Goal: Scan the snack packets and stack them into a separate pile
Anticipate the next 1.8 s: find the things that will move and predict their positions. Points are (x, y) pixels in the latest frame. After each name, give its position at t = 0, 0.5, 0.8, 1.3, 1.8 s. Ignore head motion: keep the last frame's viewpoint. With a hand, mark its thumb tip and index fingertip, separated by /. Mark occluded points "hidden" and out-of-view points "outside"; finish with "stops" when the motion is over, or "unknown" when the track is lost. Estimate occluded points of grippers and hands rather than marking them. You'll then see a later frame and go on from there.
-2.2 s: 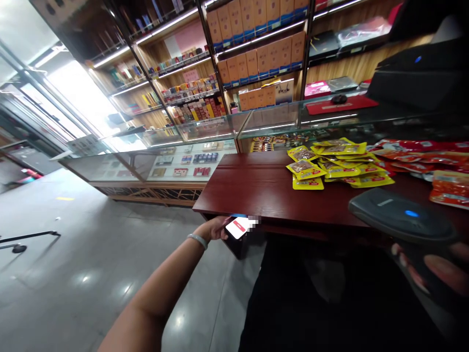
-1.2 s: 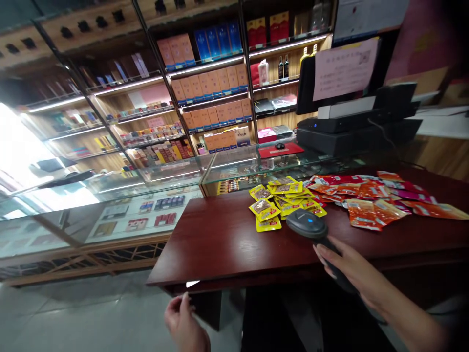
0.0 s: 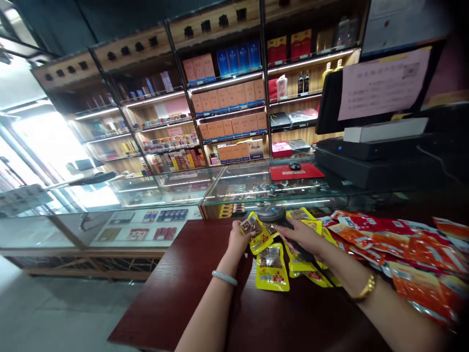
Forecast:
handheld barcode scanner: (273, 216) (278, 219) (282, 216) (279, 220) (270, 233)
yellow snack packet: (255, 232) (242, 233) (237, 233) stops
yellow snack packet: (266, 228) (266, 228) (266, 228) (264, 229) (242, 224)
left hand: (254, 232)/(244, 224) (238, 237)/(223, 223) (254, 226)/(241, 223) (254, 219)/(251, 218) (228, 219)/(225, 220)
right hand: (273, 225)/(281, 232) (278, 229)/(284, 235) (282, 226)/(287, 231) (279, 230)/(284, 235) (273, 245)/(276, 246)

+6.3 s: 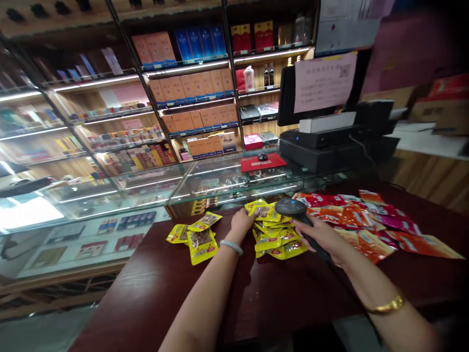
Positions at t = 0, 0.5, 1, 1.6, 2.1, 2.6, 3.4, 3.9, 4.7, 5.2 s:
handheld barcode scanner: (292, 209) (288, 228) (274, 228) (282, 234) (287, 241) (267, 236) (302, 238) (304, 236) (290, 236) (289, 236)
yellow snack packet: hidden (260, 225) (246, 231) (207, 248) (231, 244) (231, 244) (231, 244) (231, 244) (231, 244) hidden
yellow snack packet: hidden hidden hidden (253, 224) (253, 222) (244, 239) (215, 229) (215, 229) hidden hidden
yellow snack packet: hidden hidden hidden (273, 212) (273, 212) (273, 212) (273, 212) (270, 211) (213, 229) (213, 232)
left hand: (257, 212)/(250, 216) (254, 212)/(250, 217) (236, 215)/(238, 218) (205, 221)/(200, 216) (247, 218)/(245, 220) (231, 228)/(231, 230) (262, 216)/(249, 217) (265, 214)/(261, 215) (223, 226)/(217, 224) (257, 218)/(252, 219)
right hand: (291, 221)/(298, 228) (288, 242)/(291, 247) (272, 244)/(276, 248) (280, 251)/(284, 254) (286, 257)/(289, 259) (267, 255)/(270, 256) (302, 253)/(303, 256) (305, 252)/(303, 254) (290, 252)/(292, 256) (289, 250)/(291, 254)

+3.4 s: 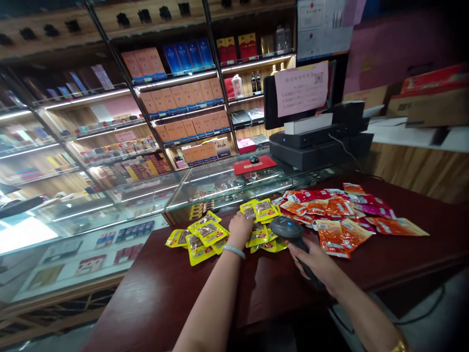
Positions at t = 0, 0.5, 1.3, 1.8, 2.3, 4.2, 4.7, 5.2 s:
handheld barcode scanner: (287, 230) (289, 228) (276, 229) (276, 229) (262, 232) (264, 243) (249, 242) (281, 228)
yellow snack packet: (265, 209) (261, 209) (209, 231) (209, 234) (209, 234) hidden hidden hidden
yellow snack packet: hidden hidden (251, 213) (251, 213) (246, 224) (209, 226) stops
yellow snack packet: hidden hidden hidden hidden hidden (216, 256) (176, 258) (177, 272)
left hand: (254, 215)/(243, 217) (257, 213)/(253, 214) (218, 226)/(212, 225) (250, 217)/(246, 218) (239, 219)/(241, 220) (228, 255)/(215, 251) (192, 255)/(169, 250) (262, 214)/(250, 219)
right hand: (287, 243)/(290, 246) (290, 241)/(290, 244) (276, 242)/(279, 247) (275, 241)/(279, 246) (262, 246)/(265, 249) (265, 261)/(267, 261) (250, 257)/(253, 259) (282, 240)/(283, 245)

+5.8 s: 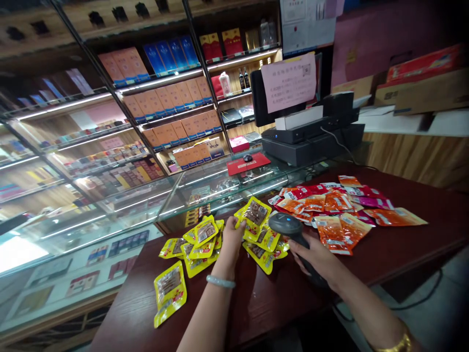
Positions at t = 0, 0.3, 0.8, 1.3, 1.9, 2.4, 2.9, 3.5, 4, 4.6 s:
handheld barcode scanner: (287, 226) (269, 234) (248, 255) (291, 237) (289, 240) (276, 238) (257, 248) (269, 236) (281, 229) (260, 242)
yellow snack packet: (254, 218) (227, 238) (172, 277) (172, 284) (172, 284) (172, 284) hidden hidden hidden hidden
yellow snack packet: hidden hidden (258, 238) (260, 238) (262, 234) (252, 233) (176, 279) (177, 268) stops
yellow snack packet: (248, 213) (248, 213) (248, 213) (248, 213) (248, 213) (248, 213) (248, 213) (253, 209) (253, 215) (216, 244)
right hand: (287, 239)/(289, 244) (270, 251)/(273, 254) (251, 273)/(255, 273) (293, 254)/(294, 255) (293, 257)/(293, 259) (278, 256)/(280, 258) (258, 268)/(262, 269) (270, 251)/(271, 251) (282, 244)/(283, 246) (259, 263)/(262, 261)

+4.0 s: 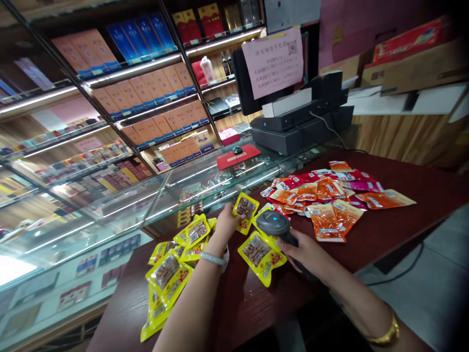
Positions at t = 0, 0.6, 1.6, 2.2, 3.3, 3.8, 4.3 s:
handheld barcode scanner: (273, 225) (252, 243) (289, 244) (264, 256) (310, 238) (294, 241) (271, 252)
yellow snack packet: (245, 211) (207, 247) (167, 273) (167, 273) hidden hidden hidden
yellow snack packet: (259, 256) (259, 256) (263, 259) (240, 264) (173, 259) (173, 259) hidden
yellow snack packet: (273, 232) (273, 232) (273, 232) (273, 232) (278, 238) (276, 242) (189, 248)
left hand: (243, 217)/(237, 211) (205, 252)/(194, 246) (261, 253)/(242, 247) (227, 260)/(221, 251) (272, 229)/(257, 226) (268, 239)/(257, 230) (185, 242)/(173, 242)
right hand: (276, 241)/(276, 242) (252, 266)/(255, 261) (293, 264)/(295, 263) (268, 282)/(273, 280) (314, 258)/(313, 257) (301, 263)/(299, 262) (276, 275)/(278, 269)

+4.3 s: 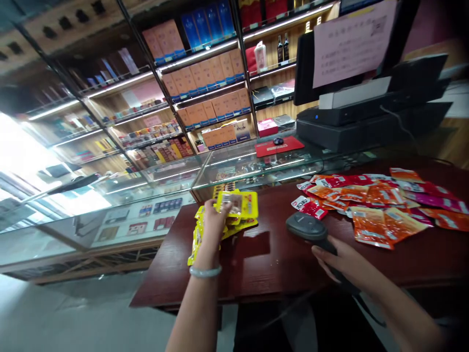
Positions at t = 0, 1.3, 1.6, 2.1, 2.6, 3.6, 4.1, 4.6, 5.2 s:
handheld barcode scanner: (307, 229) (355, 225) (345, 225) (356, 222) (371, 220) (341, 216) (354, 217) (343, 217) (344, 232)
yellow snack packet: (238, 204) (223, 206) stops
red snack packet: (310, 206) (304, 204) (298, 205) (267, 202) (267, 202) hidden hidden hidden hidden
orange snack packet: hidden (325, 189) (325, 189) (325, 189) (303, 193) (260, 202) stops
red snack packet: hidden hidden hidden hidden hidden (314, 183) (316, 185) (292, 193) (280, 201)
left hand: (229, 203)/(219, 201) (301, 204)/(290, 198) (289, 204)/(281, 198) (318, 191)/(307, 191) unknown
right hand: (311, 246)/(310, 246) (356, 240)/(355, 246) (347, 241)/(345, 244) (358, 237)/(353, 239) (374, 235)/(369, 240) (343, 230)/(340, 235) (355, 231)/(349, 232) (345, 233)/(345, 240) (348, 250)/(344, 251)

